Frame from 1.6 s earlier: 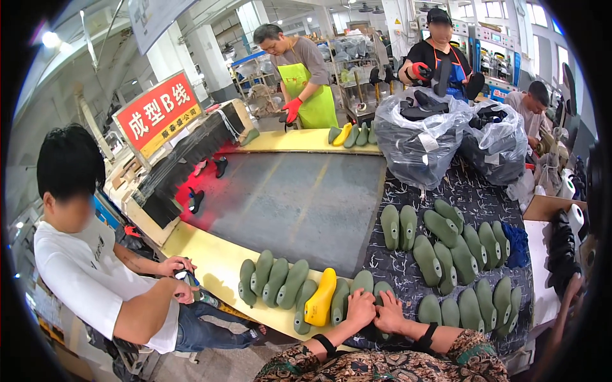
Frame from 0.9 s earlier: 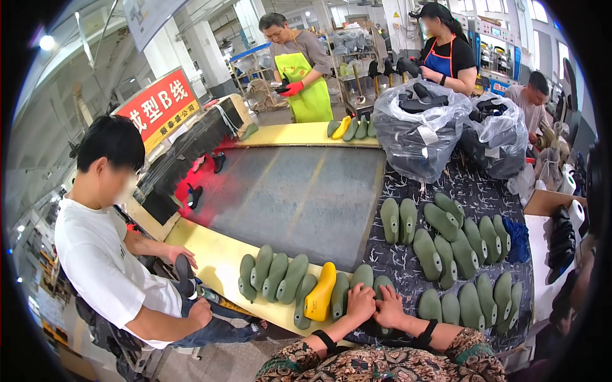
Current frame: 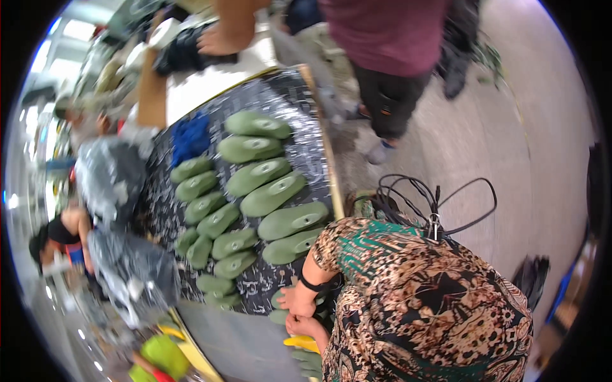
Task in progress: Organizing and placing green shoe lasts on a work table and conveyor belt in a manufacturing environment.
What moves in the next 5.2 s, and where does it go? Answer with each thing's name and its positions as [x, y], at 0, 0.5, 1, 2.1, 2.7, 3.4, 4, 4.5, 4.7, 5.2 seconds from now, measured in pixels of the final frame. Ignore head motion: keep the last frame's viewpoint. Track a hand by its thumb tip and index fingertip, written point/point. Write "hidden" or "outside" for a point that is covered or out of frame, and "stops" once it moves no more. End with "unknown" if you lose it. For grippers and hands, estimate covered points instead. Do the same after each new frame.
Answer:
left hand: [294, 306]/[291, 305] [287, 296]/[284, 294] [303, 305]/[301, 304] [302, 294]/[299, 293] stops

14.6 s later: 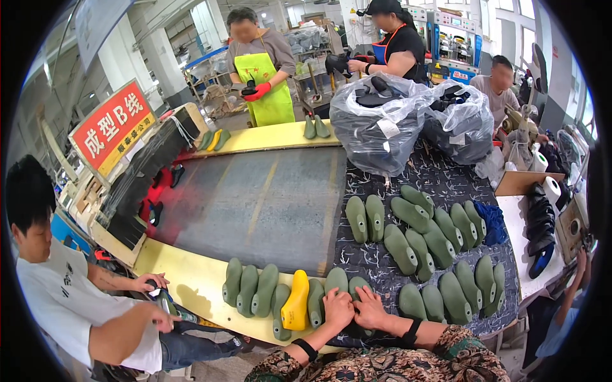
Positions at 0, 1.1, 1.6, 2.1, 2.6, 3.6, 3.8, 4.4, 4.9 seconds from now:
green shoe last: [232, 281] [232, 281] [232, 281] [232, 281] [232, 281] [233, 276] [232, 278] [228, 280] [207, 291]
green shoe last: [247, 290] [247, 290] [247, 290] [247, 290] [247, 290] [250, 285] [250, 286] [248, 281] [223, 283]
left hand: [349, 302]/[350, 300] [354, 303]/[357, 301] [344, 303]/[347, 301] [344, 303]/[348, 299] [351, 306]/[353, 304] [251, 291]/[242, 291] [252, 297]/[241, 298] [246, 290]/[236, 294] [236, 294]/[219, 288]
right hand: [354, 312]/[351, 303] [358, 313]/[355, 303] [351, 316]/[348, 304] [349, 313]/[347, 302] [354, 317]/[352, 305] [359, 314]/[353, 307] [360, 314]/[354, 307] [368, 311]/[361, 306] [367, 311]/[360, 305]

